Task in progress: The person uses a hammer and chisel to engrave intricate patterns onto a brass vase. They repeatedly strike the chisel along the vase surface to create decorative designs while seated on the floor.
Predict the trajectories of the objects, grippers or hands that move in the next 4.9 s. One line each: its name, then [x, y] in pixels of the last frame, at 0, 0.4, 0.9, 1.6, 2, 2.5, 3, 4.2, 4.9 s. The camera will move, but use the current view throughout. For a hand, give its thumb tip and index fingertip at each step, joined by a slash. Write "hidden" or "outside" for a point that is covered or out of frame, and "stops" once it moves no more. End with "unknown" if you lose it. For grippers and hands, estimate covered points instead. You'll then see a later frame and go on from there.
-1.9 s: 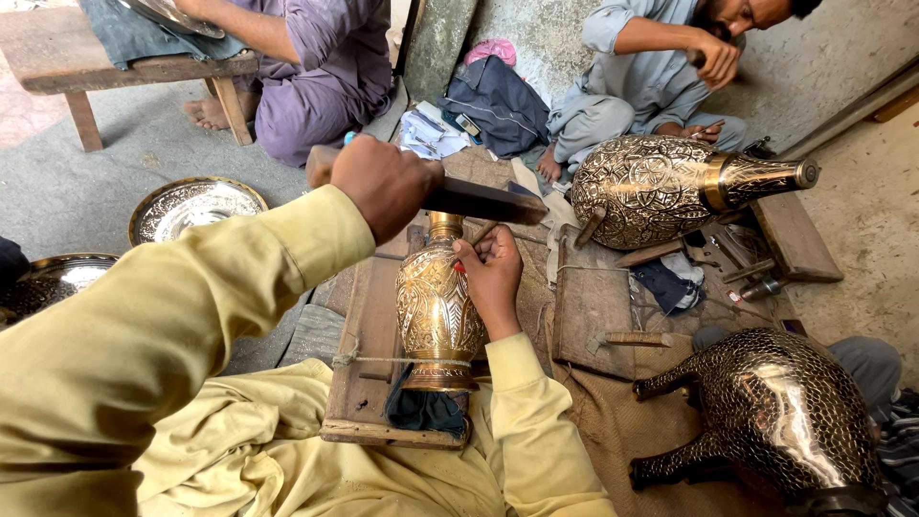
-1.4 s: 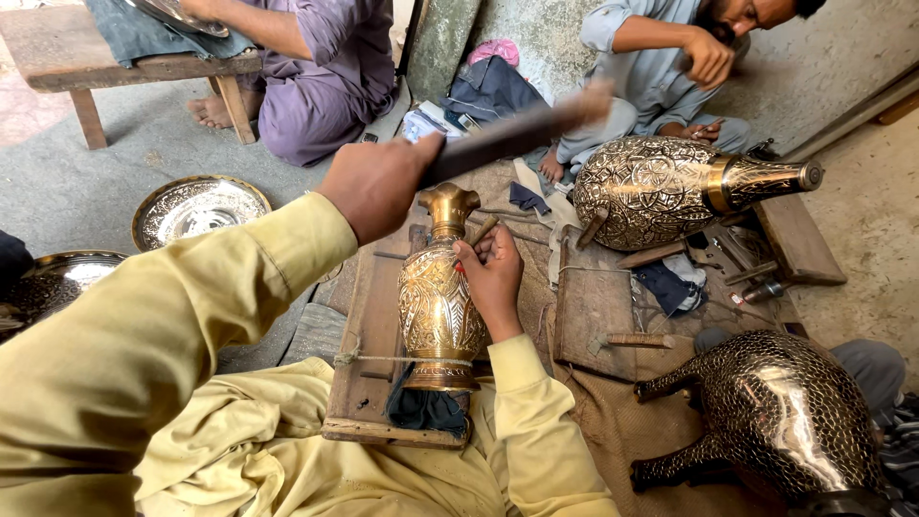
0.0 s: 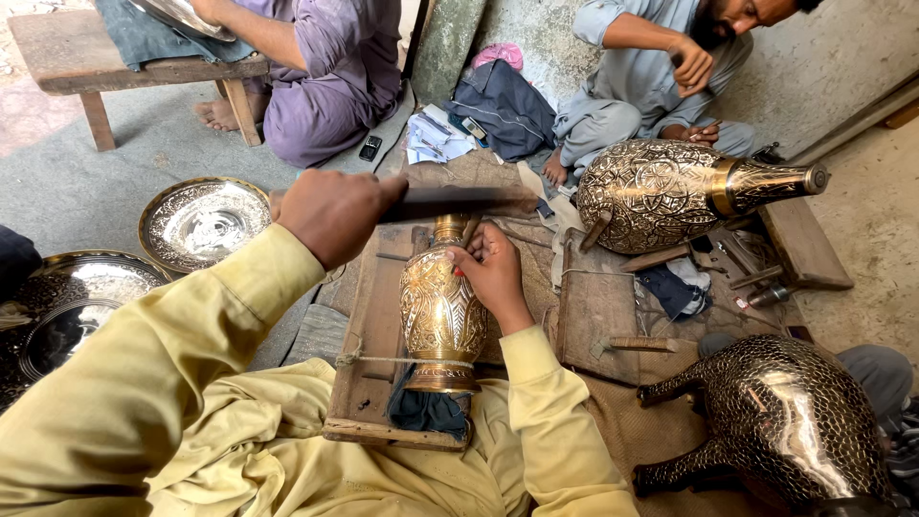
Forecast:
flat wooden mallet stick: [405, 204] [401, 188] [378, 267] [373, 272] [401, 203] [395, 194] [367, 189] [382, 192] [371, 183]
small chisel with red band: [465, 240] [461, 238] [483, 251] [476, 258] [475, 268] [474, 258] [472, 252] [464, 249] [460, 246]
left hand: [370, 198]/[394, 176] [365, 205]/[384, 178] [390, 305]/[378, 261] [385, 294]/[380, 255] [421, 214]/[436, 195] [420, 196]/[422, 188] [399, 194]/[404, 186] [366, 205]/[394, 175] [357, 199]/[380, 160]
right hand: [448, 250]/[460, 241] [446, 254]/[457, 241] [466, 253]/[480, 237] [458, 257]/[475, 257] [457, 261]/[472, 270] [456, 257]/[473, 259] [452, 256]/[465, 254] [445, 257]/[459, 257] [440, 259]/[452, 252]

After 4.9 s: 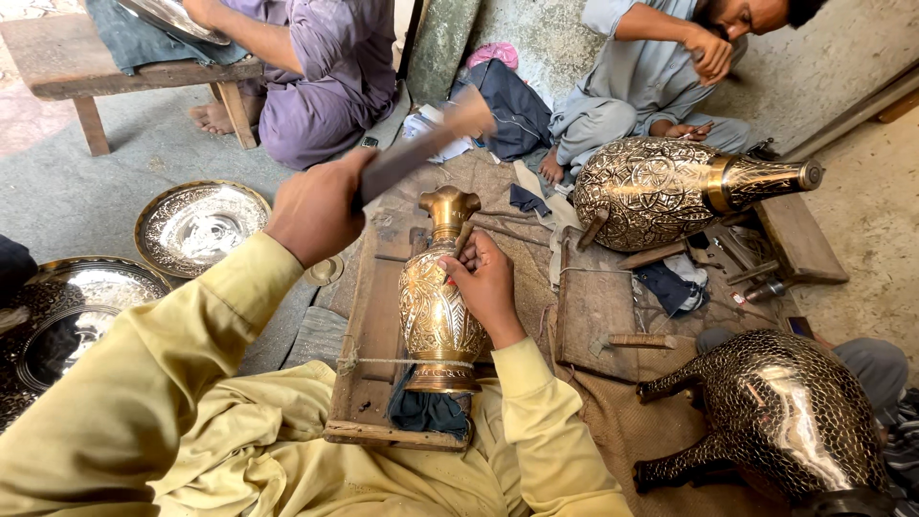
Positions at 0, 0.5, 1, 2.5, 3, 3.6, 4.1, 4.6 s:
flat wooden mallet stick: [370, 184] [370, 189] [367, 199] [353, 265] [332, 275] [343, 201] [349, 191] [367, 174]
small chisel with red band: [459, 246] [456, 246] [452, 248] [477, 223] [457, 222] [458, 225] stops
left hand: [357, 200]/[379, 160] [356, 204]/[380, 164] [356, 211]/[376, 174] [366, 288]/[353, 244] [325, 280]/[356, 246] [341, 230]/[349, 186] [355, 218]/[350, 179] [369, 195]/[368, 154]
right hand: [440, 258]/[452, 252] [438, 260]/[447, 249] [437, 263]/[444, 249] [465, 235]/[464, 208] [453, 239]/[442, 214] [453, 242]/[445, 219] [452, 238]/[448, 219] [454, 241]/[452, 219]

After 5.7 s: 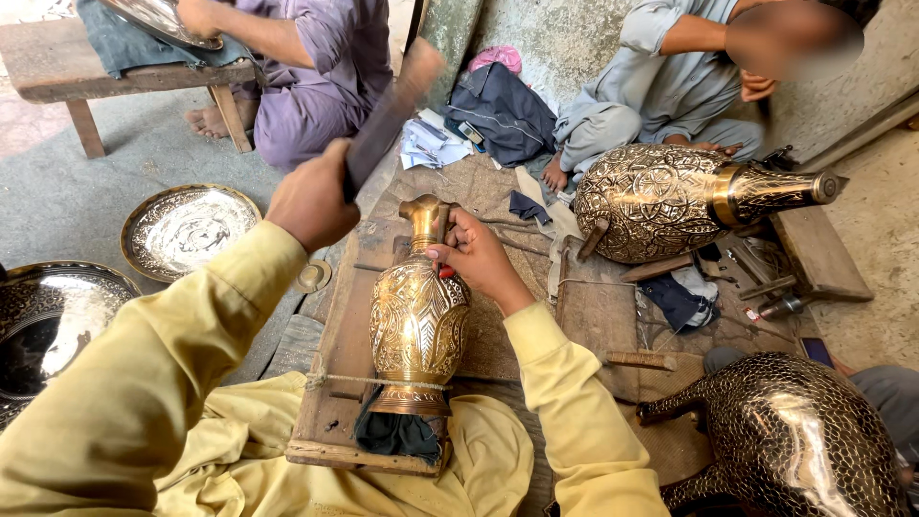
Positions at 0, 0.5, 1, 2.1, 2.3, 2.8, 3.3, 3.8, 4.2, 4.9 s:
flat wooden mallet stick: [350, 175] [348, 176] [341, 185] [345, 214] [341, 190] [341, 189] [351, 187] [363, 189] [368, 211] [401, 175]
small chisel with red band: [441, 237] [439, 239] [439, 240] [444, 243] [443, 243] [446, 244] [449, 247] [450, 250] [458, 251] [463, 252]
left hand: [346, 196]/[352, 148] [346, 203]/[348, 149] [338, 210]/[343, 157] [336, 221]/[353, 196] [338, 211]/[342, 156] [338, 211]/[346, 157] [344, 209]/[355, 161] [351, 206]/[372, 168] [366, 212]/[387, 203] [389, 194]/[414, 169]
right hand: [427, 251]/[434, 233] [426, 256]/[429, 233] [426, 258]/[429, 238] [430, 261]/[433, 240] [432, 260]/[433, 240] [432, 261]/[436, 243] [434, 264]/[439, 247] [433, 266]/[441, 250] [443, 263]/[449, 246] [447, 262]/[455, 247]

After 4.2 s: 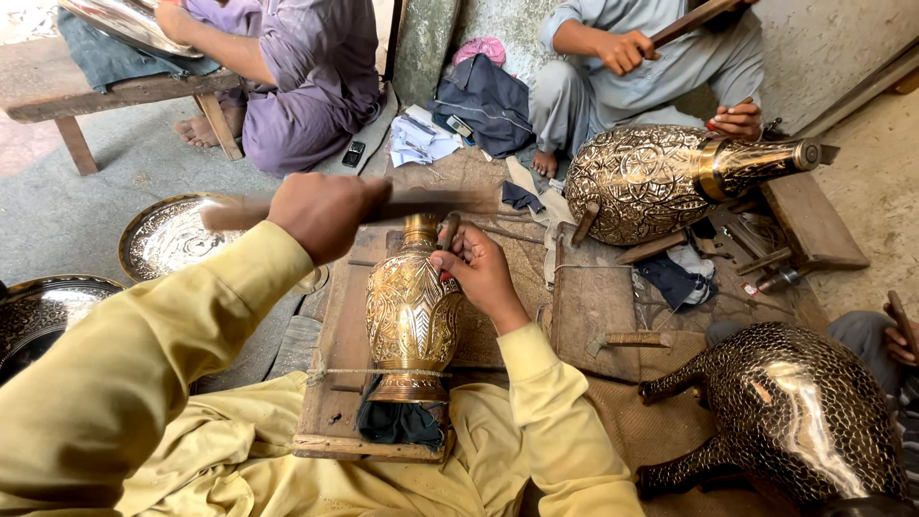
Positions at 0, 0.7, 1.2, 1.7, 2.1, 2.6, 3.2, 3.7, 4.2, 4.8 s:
flat wooden mallet stick: [356, 207] [386, 169] [353, 201] [361, 297] [342, 308] [293, 297] [267, 277] [271, 265] [290, 241] [309, 232]
small chisel with red band: [448, 241] [453, 242] [458, 247] [490, 263] [497, 248] [404, 244] [394, 245] [395, 245] [406, 242] [413, 240]
left hand: [355, 207]/[375, 197] [375, 188]/[399, 163] [366, 199]/[370, 194] [388, 312]/[372, 292] [372, 318]/[358, 297] [293, 328]/[277, 272] [280, 305]/[267, 249] [288, 296]/[278, 243] [299, 272]/[301, 214] [302, 250]/[325, 198]
right hand: [435, 254]/[440, 237] [438, 253]/[446, 238] [440, 256]/[451, 243] [488, 255]/[489, 254] [485, 239]/[496, 232] [401, 266]/[393, 238] [392, 266]/[402, 247] [395, 267]/[402, 249] [400, 262]/[403, 245] [405, 261]/[408, 243]

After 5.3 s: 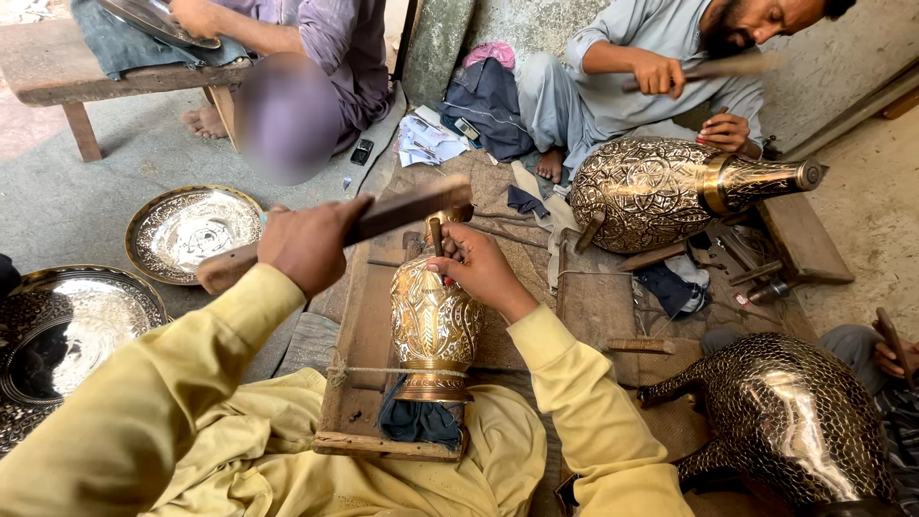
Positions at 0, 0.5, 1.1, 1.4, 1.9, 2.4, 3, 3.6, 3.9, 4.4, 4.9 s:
flat wooden mallet stick: [342, 230] [342, 230] [360, 188] [368, 185] [375, 187] [383, 191] [364, 284] [363, 296] [363, 291] [430, 202] [455, 210]
small chisel with red band: [438, 244] [440, 246] [445, 248] [445, 248] [449, 249] [454, 251] [515, 271] [519, 279] [491, 281] stops
left hand: [338, 239]/[365, 194] [338, 232]/[366, 190] [355, 218]/[367, 161] [353, 224]/[373, 179] [358, 219]/[380, 183] [363, 217]/[390, 172] [385, 305]/[375, 261] [389, 309]/[372, 278] [382, 311]/[369, 265] [451, 213]/[466, 191] [474, 226]/[485, 207]
right hand: [427, 267]/[431, 250] [429, 265]/[435, 248] [432, 264]/[435, 245] [432, 265]/[436, 245] [435, 266]/[440, 247] [438, 264]/[446, 249] [503, 262]/[513, 255] [508, 272]/[522, 265] [474, 279]/[495, 265] [474, 279]/[495, 279] [470, 278]/[487, 276]

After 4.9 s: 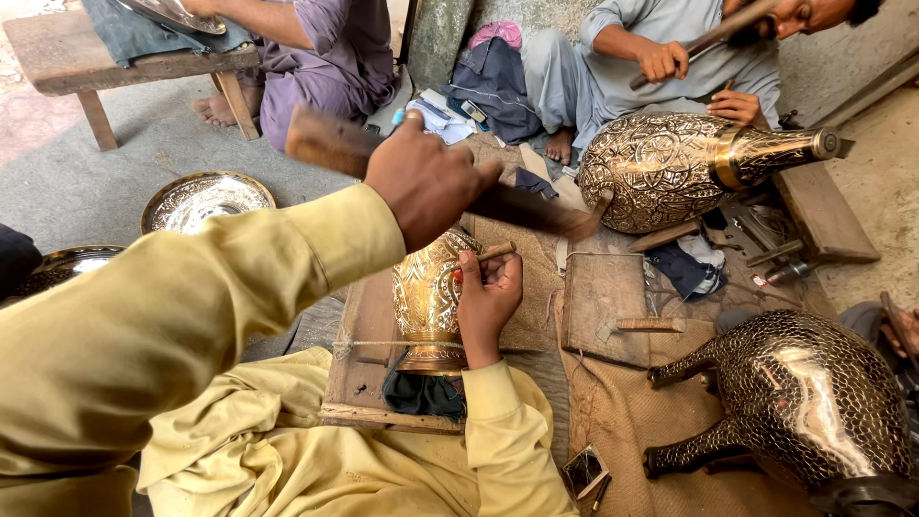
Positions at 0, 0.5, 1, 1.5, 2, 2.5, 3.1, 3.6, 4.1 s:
flat wooden mallet stick: [445, 178] [434, 177] [412, 170] [401, 171] [399, 176] [373, 183] [364, 189] [394, 168] [392, 185]
small chisel with red band: [484, 257] [482, 256] [479, 253] [474, 249] [465, 247] [459, 243] [462, 242] [464, 243] [456, 245]
left hand: [464, 194]/[475, 175] [455, 191]/[461, 177] [430, 188]/[441, 173] [411, 178]/[422, 167] [392, 183]/[413, 167] [355, 187]/[377, 169] [342, 207]/[363, 165] [385, 189]/[410, 136] [379, 191]/[398, 176]
right hand: [466, 252]/[484, 250] [463, 253]/[480, 252] [459, 252]/[475, 251] [453, 252]/[467, 250] [447, 253]/[459, 246] [441, 255]/[450, 243] [444, 253]/[460, 224] [444, 251]/[462, 232] [439, 254]/[451, 236]

